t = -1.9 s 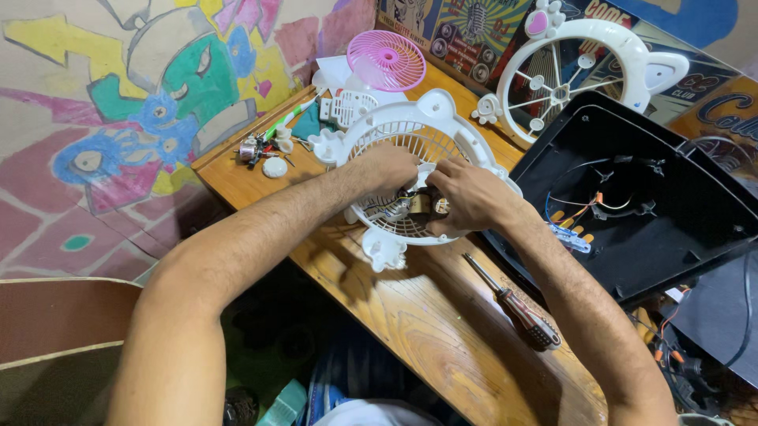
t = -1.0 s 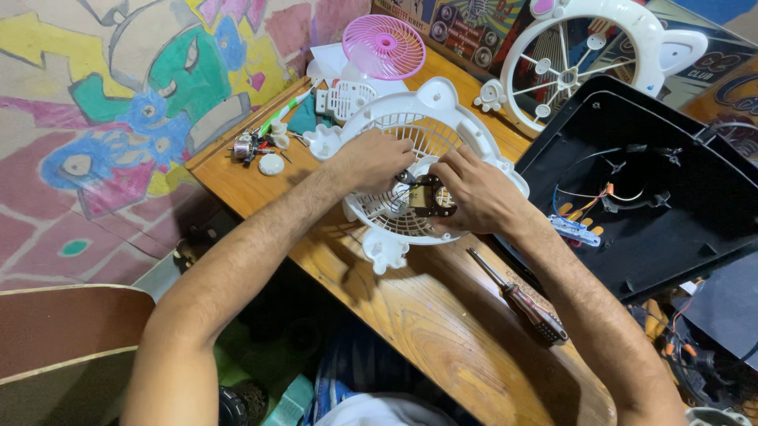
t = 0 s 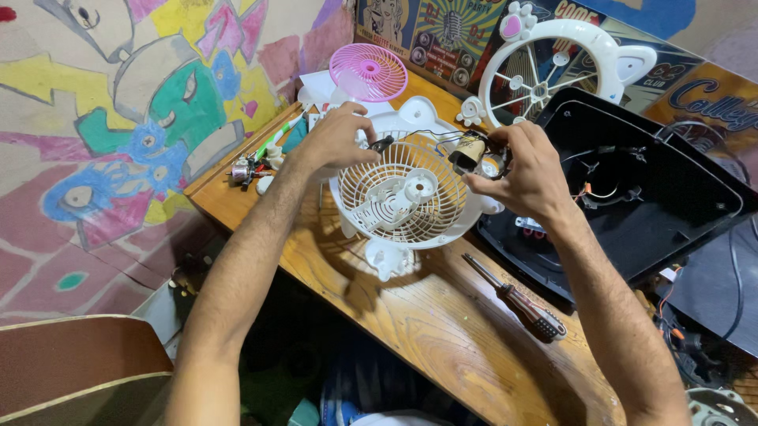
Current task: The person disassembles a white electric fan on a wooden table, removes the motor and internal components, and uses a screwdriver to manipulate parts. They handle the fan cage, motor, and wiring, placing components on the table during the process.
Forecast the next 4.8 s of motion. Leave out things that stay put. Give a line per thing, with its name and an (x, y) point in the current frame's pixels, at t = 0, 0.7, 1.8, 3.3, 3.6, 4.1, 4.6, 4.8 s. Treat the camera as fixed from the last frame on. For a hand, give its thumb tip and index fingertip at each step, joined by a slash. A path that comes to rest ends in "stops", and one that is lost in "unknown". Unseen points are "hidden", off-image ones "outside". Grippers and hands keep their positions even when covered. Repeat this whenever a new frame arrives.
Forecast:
white fan housing with grille and cat ears: (403, 187) (380, 141) (420, 57) (418, 63) (414, 67) (414, 70) (412, 83) (412, 83)
motor stator with taped coil: (478, 155) (479, 129) (470, 143) (454, 163) (448, 166) (443, 172) (413, 187) (414, 186)
small black oval bearing bracket: (381, 144) (344, 109) (386, 80) (396, 90) (396, 92) (397, 91) (371, 157) (369, 169)
left hand: (374, 159)/(370, 144) (342, 125)/(329, 117) (397, 80)/(380, 79) (402, 99)/(388, 95) (404, 99)/(390, 98) (404, 101)/(391, 98) (370, 166)/(362, 150) (367, 177)/(358, 163)
right hand: (470, 176)/(494, 141) (468, 146)/(493, 118) (460, 153)/(488, 132) (445, 171)/(470, 147) (440, 174)/(466, 152) (434, 182)/(459, 161) (406, 199)/(428, 177) (407, 198)/(430, 179)

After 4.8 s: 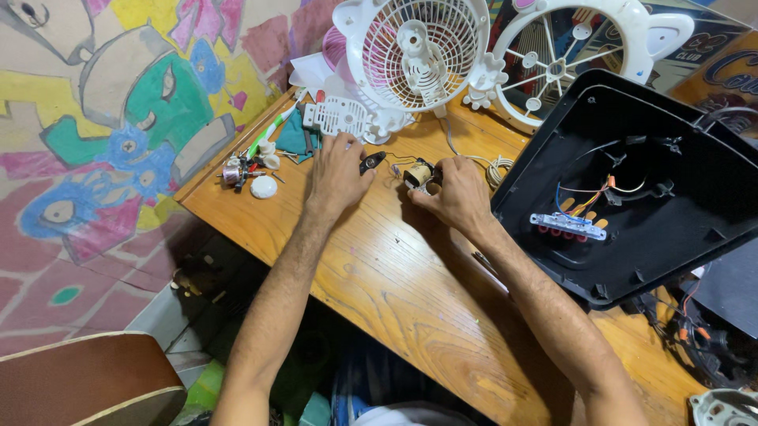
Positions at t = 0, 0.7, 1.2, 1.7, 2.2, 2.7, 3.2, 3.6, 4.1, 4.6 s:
motor stator with taped coil: (423, 178) (425, 177) (427, 176) (428, 172) (428, 172) (428, 172) (428, 172) (423, 184) (455, 201) (455, 201)
small black oval bearing bracket: (373, 161) (375, 174) stops
left hand: (372, 173)/(361, 157) (374, 187)/(367, 172) (381, 202)/(378, 181) (403, 250)/(401, 243) (358, 225)/(352, 222) (283, 160)/(276, 159) (296, 157)/(290, 151) (361, 173)/(353, 160) (457, 208)/(452, 191) (522, 225)/(521, 208)
right hand: (415, 194)/(441, 172) (415, 194)/(442, 177) (417, 194)/(447, 177) (439, 218)/(451, 213) (401, 217)/(409, 214) (372, 197)/(377, 195) (390, 202)/(392, 189) (422, 199)/(417, 169) (515, 216)/(519, 178) (588, 242)/(608, 198)

